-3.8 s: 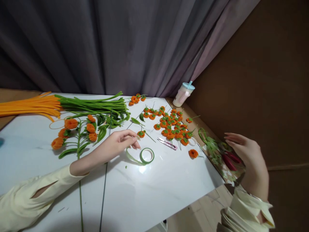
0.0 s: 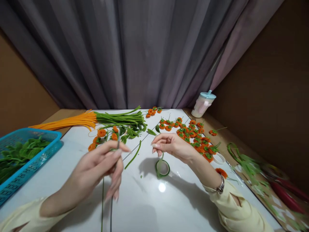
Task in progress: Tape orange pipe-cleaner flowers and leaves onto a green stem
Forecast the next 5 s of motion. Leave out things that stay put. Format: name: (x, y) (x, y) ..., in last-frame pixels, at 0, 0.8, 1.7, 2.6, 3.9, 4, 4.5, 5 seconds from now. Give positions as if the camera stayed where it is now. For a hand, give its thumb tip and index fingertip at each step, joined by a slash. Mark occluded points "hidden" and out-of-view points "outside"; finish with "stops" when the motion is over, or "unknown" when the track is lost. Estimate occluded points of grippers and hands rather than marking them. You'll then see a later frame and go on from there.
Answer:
green floral tape roll: (163, 168) (158, 159) stops
long green stem wire: (113, 184) (136, 177) (134, 183) (135, 182) (134, 186) stops
left hand: (122, 152)/(130, 149) (151, 146)/(155, 150) (150, 150)/(155, 148) (146, 150)/(154, 134) (140, 155)/(153, 141) (140, 156)/(151, 143) (140, 155)/(151, 144) (146, 151)/(151, 143)
right hand: (154, 146)/(153, 145) (154, 138)/(156, 134) (152, 135)/(153, 137) (150, 134)/(153, 137) (150, 134)/(153, 139) (150, 134)/(153, 140) (151, 136)/(154, 139) (152, 136)/(153, 139)

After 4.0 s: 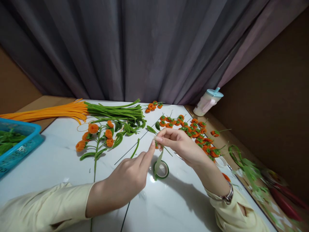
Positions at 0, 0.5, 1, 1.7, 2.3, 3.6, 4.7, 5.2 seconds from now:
green floral tape roll: (161, 169) (161, 169) (161, 170) (160, 169) (159, 168) (159, 166) (158, 162) (158, 162)
left hand: (139, 162)/(153, 147) (140, 162)/(153, 148) (148, 159)/(154, 148) (149, 163)/(162, 146) (150, 161)/(165, 142) (149, 159)/(162, 141) (150, 159)/(166, 142) (151, 160)/(163, 142)
right hand: (154, 137)/(157, 143) (156, 140)/(158, 142) (156, 140)/(157, 142) (158, 141)/(160, 143) (160, 141)/(162, 140) stops

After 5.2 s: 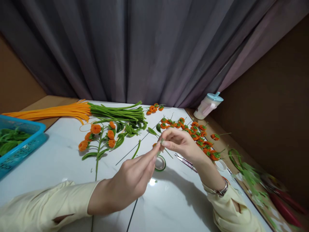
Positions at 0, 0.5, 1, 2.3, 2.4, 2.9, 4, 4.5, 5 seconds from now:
left hand: (154, 160)/(166, 144) (154, 161)/(164, 143) (155, 161)/(164, 142) (153, 161)/(166, 140) (153, 161)/(166, 140) (153, 160)/(161, 141) (152, 159)/(160, 138) (147, 163)/(163, 147) (149, 163)/(165, 146)
right hand: (163, 142)/(163, 142) (161, 137)/(161, 144) (159, 136)/(159, 144) (162, 139)/(160, 142) (162, 139)/(160, 142) (163, 139)/(163, 145) (161, 140)/(160, 142) stops

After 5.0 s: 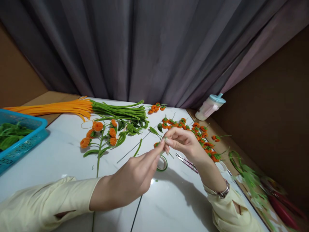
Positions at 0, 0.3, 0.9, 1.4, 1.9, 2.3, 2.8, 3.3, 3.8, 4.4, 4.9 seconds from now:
green floral tape roll: (162, 163) (165, 165) (167, 169) hidden hidden hidden hidden hidden hidden hidden hidden
long green stem wire: (142, 196) (152, 191) (153, 192) (156, 194) (159, 191) (158, 192) (158, 193) (153, 193) (159, 195) (166, 198) (169, 200)
left hand: (152, 162)/(168, 146) (162, 155)/(170, 142) (166, 153)/(172, 145) (168, 155)/(177, 150) (172, 155)/(176, 154) (171, 156)/(174, 159) (183, 149)/(173, 156) (175, 154)/(168, 165) (184, 153)/(181, 169) (190, 160)/(181, 175) (192, 162)/(187, 184)
right hand: (165, 141)/(165, 142) (166, 137)/(166, 139) (170, 137)/(171, 142) (174, 140)/(169, 131) (176, 141)/(173, 140) (176, 142)/(174, 140) (178, 143)/(175, 141) (178, 143)/(174, 141) (183, 144)/(179, 144) (183, 144)/(184, 147) (185, 146)/(187, 151)

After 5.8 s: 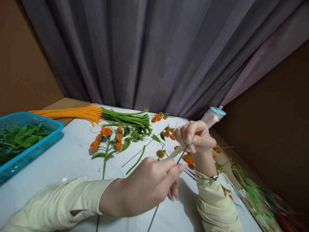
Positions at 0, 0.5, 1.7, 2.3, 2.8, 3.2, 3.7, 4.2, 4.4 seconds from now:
long green stem wire: (167, 187) (151, 172) (151, 174) (153, 175) (149, 174) (150, 174) (154, 175) (151, 175) (150, 175)
left hand: (184, 167)/(176, 191) (174, 140)/(165, 144) (172, 135)/(167, 145) (176, 139)/(171, 149) (171, 137)/(164, 145) (174, 137)/(168, 146) (175, 146)/(164, 146) (172, 143)/(165, 151) (172, 141)/(166, 150)
right hand: (192, 139)/(189, 143) (175, 126)/(173, 126) (175, 124)/(172, 124) (179, 127)/(176, 126) (174, 127)/(170, 125) (177, 129)/(173, 127) (173, 128)/(170, 129) (176, 129)/(171, 130) (176, 129)/(172, 131)

